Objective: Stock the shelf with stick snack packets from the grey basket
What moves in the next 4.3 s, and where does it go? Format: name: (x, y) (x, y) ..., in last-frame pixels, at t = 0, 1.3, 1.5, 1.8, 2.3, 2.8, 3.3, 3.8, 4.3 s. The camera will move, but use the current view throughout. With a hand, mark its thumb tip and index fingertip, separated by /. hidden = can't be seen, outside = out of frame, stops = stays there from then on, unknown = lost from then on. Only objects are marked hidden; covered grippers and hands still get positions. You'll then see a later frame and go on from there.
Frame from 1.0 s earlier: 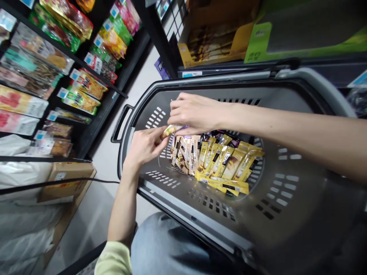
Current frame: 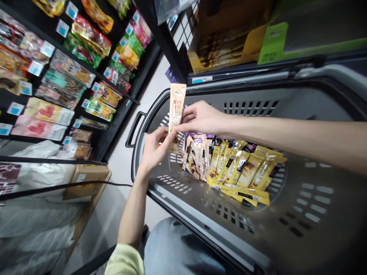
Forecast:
beige stick snack packet: (176, 115) (179, 145) (184, 149) (198, 136) (204, 133) (204, 142) (200, 143) (199, 146) (192, 151)
left hand: (177, 133)/(175, 137) (171, 127)/(171, 132) (169, 127)/(171, 130) (175, 135)/(175, 127) (178, 139)/(181, 137) (186, 149)/(186, 140) (189, 151)/(184, 148) (191, 152)/(184, 153) (196, 157)/(192, 155)
right hand: (173, 133)/(172, 128) (176, 142)/(181, 143) (173, 136)/(180, 143) (177, 132)/(186, 136) (185, 141)/(192, 135) (187, 149)/(200, 151) (196, 148)/(198, 145) (196, 152)/(200, 149) (194, 159)/(203, 155)

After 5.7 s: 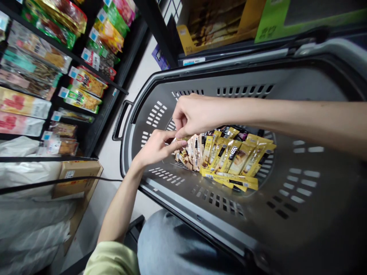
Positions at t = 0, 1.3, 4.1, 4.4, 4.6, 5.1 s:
beige stick snack packet: (182, 138) (188, 126) outside hidden hidden hidden
left hand: (188, 144)/(183, 146) (170, 124)/(162, 114) unknown
right hand: (180, 137)/(182, 135) (178, 132)/(189, 129) outside outside unknown

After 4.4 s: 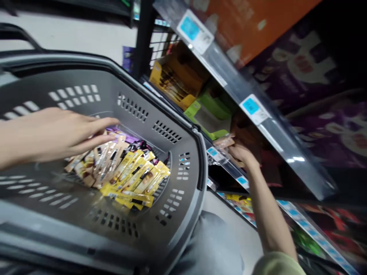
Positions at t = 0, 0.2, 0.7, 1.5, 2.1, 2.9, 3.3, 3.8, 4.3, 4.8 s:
black and purple stick snack packet: hidden hidden hidden hidden (119, 97) (114, 107) (110, 109) (105, 112) stops
right hand: (227, 147)/(224, 148) (235, 143)/(231, 142) (171, 151)/(169, 148) unknown

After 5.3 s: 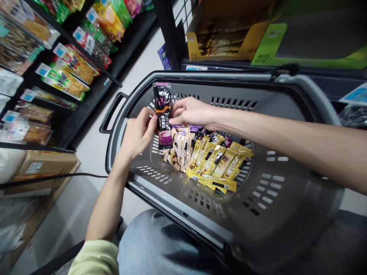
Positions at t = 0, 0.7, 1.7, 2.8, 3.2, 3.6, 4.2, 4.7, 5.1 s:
black and purple stick snack packet: (163, 116) (163, 114) (164, 111) (166, 106) (165, 114) (158, 115) (172, 127) (168, 119) (174, 115)
left hand: (158, 117)/(157, 119) (159, 117)/(158, 118) (160, 118)/(156, 129) (161, 127)/(170, 122) (159, 123)/(164, 118) (161, 120)/(148, 118) (163, 119)/(153, 110) (151, 114)/(146, 108) (175, 131)/(172, 130)
right hand: (168, 124)/(168, 119) (167, 122)/(166, 120) (167, 118)/(168, 115) (165, 109)/(170, 109) (164, 112)/(173, 116) (172, 124)/(166, 118) (169, 129)/(171, 125) (188, 126)/(184, 120) (177, 105)/(181, 103)

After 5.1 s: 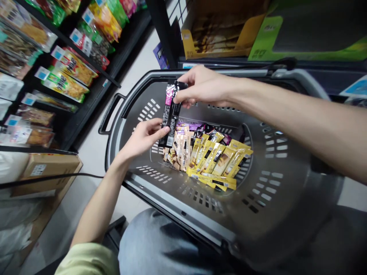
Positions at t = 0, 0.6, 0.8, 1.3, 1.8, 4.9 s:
black and purple stick snack packet: (171, 115) (166, 116) (167, 116) (168, 116) (171, 118) (181, 132)
left hand: (172, 131)/(170, 129) (171, 128)/(170, 126) (172, 127)/(170, 126) (175, 137)/(172, 136) (175, 141)/(169, 138) (164, 137)/(166, 133)
right hand: (173, 104)/(177, 103) (164, 117)/(168, 110) (164, 119)/(166, 110) (165, 119)/(169, 108) (165, 109)/(172, 104) unknown

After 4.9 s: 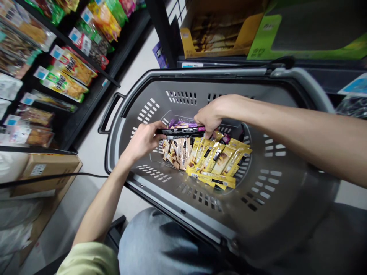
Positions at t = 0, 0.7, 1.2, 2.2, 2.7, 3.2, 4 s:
black and purple stick snack packet: (180, 131) (183, 134) (181, 135) (181, 133) (178, 129) (179, 122) (182, 125)
left hand: (164, 136)/(166, 132) (172, 141)/(170, 130) (173, 142)/(171, 123) (169, 139)/(169, 127) (162, 131)/(162, 131) (168, 137)/(166, 122) (170, 131)/(166, 135)

